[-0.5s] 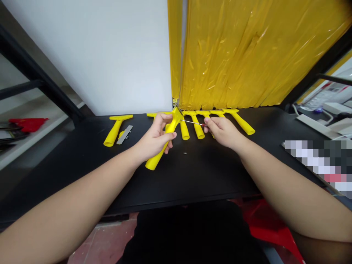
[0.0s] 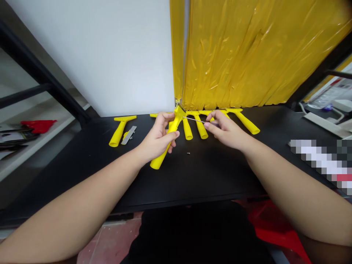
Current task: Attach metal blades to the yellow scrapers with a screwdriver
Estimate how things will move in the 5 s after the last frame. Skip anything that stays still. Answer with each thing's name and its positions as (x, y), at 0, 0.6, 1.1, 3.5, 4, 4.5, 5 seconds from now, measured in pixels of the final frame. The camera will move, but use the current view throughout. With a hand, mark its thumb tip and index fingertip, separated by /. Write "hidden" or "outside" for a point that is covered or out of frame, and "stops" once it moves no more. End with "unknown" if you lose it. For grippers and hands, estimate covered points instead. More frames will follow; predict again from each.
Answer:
yellow scraper: (169, 138) (169, 137) (169, 136) (168, 134) (169, 133) (166, 132) (163, 132)
small screwdriver: (205, 122) (204, 122) (205, 124) (213, 156) stops
left hand: (180, 133)/(173, 121) (180, 134)/(173, 123) (180, 133)/(174, 122) (177, 137)/(176, 119) (177, 135)/(176, 121) (176, 131)/(170, 117) (175, 129)/(169, 114)

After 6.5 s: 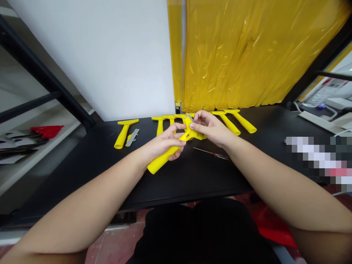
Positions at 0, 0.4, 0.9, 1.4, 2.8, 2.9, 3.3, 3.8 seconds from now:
yellow scraper: (173, 147) (171, 141) (164, 133) (166, 135) stops
small screwdriver: (212, 153) (212, 153) (211, 147) (199, 118) (199, 122) (197, 120) stops
left hand: (188, 143)/(186, 129) (184, 136)/(182, 122) (172, 124)/(169, 111) (175, 128)/(168, 115) (179, 133)/(176, 116) stops
right hand: (188, 126)/(195, 122) (205, 137)/(210, 129) (209, 153)/(214, 152) (201, 124)/(205, 122) (199, 117)/(202, 126) (196, 121)/(200, 123) (196, 122)/(202, 122) (198, 118)/(203, 123)

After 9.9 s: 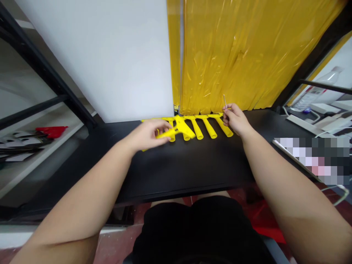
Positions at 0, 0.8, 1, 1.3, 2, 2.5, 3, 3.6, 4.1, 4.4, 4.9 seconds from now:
yellow scraper: (169, 133) (180, 154) (180, 154) (180, 154) (178, 156) (210, 120) (210, 120) (204, 149) (183, 124) (181, 127) (180, 127)
small screwdriver: (226, 107) (221, 111) (222, 111) (221, 113) (183, 157) (201, 137) (221, 114) (218, 131) (215, 142) (221, 153) (221, 153)
metal blade: hidden (133, 139) hidden hidden hidden hidden (194, 153) stops
left hand: (170, 138)/(171, 130) (141, 131)/(137, 126) (142, 133)/(143, 129) (139, 139)/(141, 135) (141, 166)/(148, 158) (183, 160)/(193, 156) (193, 143)/(201, 142) (190, 153)/(198, 140) (174, 134)/(176, 129) (171, 136)/(177, 126) (170, 136)/(176, 128)
right hand: (222, 111)/(224, 110) (219, 116)/(219, 115) (218, 116)/(219, 115) (217, 117)/(217, 117) (182, 161)/(181, 158) (208, 122)/(213, 122) (208, 119)/(212, 123) (193, 144)/(197, 152) (215, 146)/(216, 145) (216, 152)/(214, 148) (197, 156)/(193, 155)

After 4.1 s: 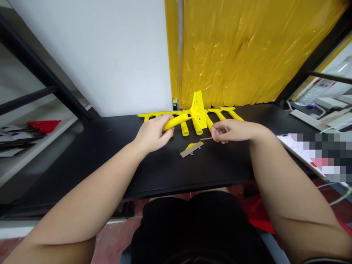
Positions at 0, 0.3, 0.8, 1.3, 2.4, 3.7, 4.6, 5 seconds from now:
yellow scraper: (181, 119) (179, 122) (178, 122) (175, 120) (176, 127) (176, 128) (178, 130) (178, 131)
small screwdriver: (215, 138) (219, 149) stops
metal blade: (192, 150) (192, 150) (190, 150) (206, 128) (203, 122) (206, 116) (201, 126) (199, 127)
left hand: (171, 129)/(173, 124) (168, 131)/(174, 121) (167, 131)/(173, 122) (165, 129)/(170, 121) (166, 133)/(171, 127) (166, 134)/(171, 129) (168, 136)/(173, 132) (168, 137)/(173, 133)
right hand: (214, 142)/(216, 141) (214, 148)/(213, 144) (195, 152)/(191, 151) (207, 132)/(209, 131) (201, 124)/(202, 114) (203, 123)/(212, 113) (196, 129)/(198, 128) (197, 126)/(196, 128)

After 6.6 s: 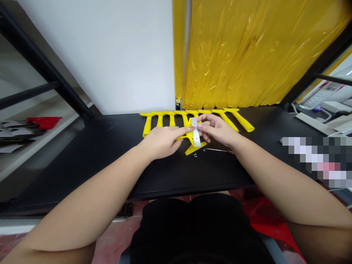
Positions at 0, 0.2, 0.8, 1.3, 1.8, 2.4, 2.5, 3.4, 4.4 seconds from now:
yellow scraper: (177, 136) (172, 134) (170, 132) (171, 132) (171, 133) (171, 134) (172, 134) (176, 135) (177, 135)
metal blade: (196, 132) (189, 131) (187, 128) (187, 128) (188, 130) (190, 129) (192, 130) (193, 133) (197, 133)
yellow clamp plate: (194, 149) (194, 149) (194, 146) (197, 145) (196, 144) (210, 124) (212, 127) (195, 130) (196, 131)
left hand: (181, 139)/(193, 128) (175, 137)/(186, 127) (174, 136)/(183, 123) (174, 136)/(183, 124) (174, 137)/(184, 125) (176, 137)/(186, 125) (177, 137)/(188, 126) (180, 138)/(188, 127) (181, 138)/(189, 129)
right hand: (196, 128)/(199, 124) (200, 142)/(198, 139) (198, 144)/(199, 143) (201, 142)/(201, 142) (199, 146)/(196, 143) (206, 129)/(218, 127) (200, 132)/(209, 129) (193, 135)/(199, 124) (194, 131)/(196, 129)

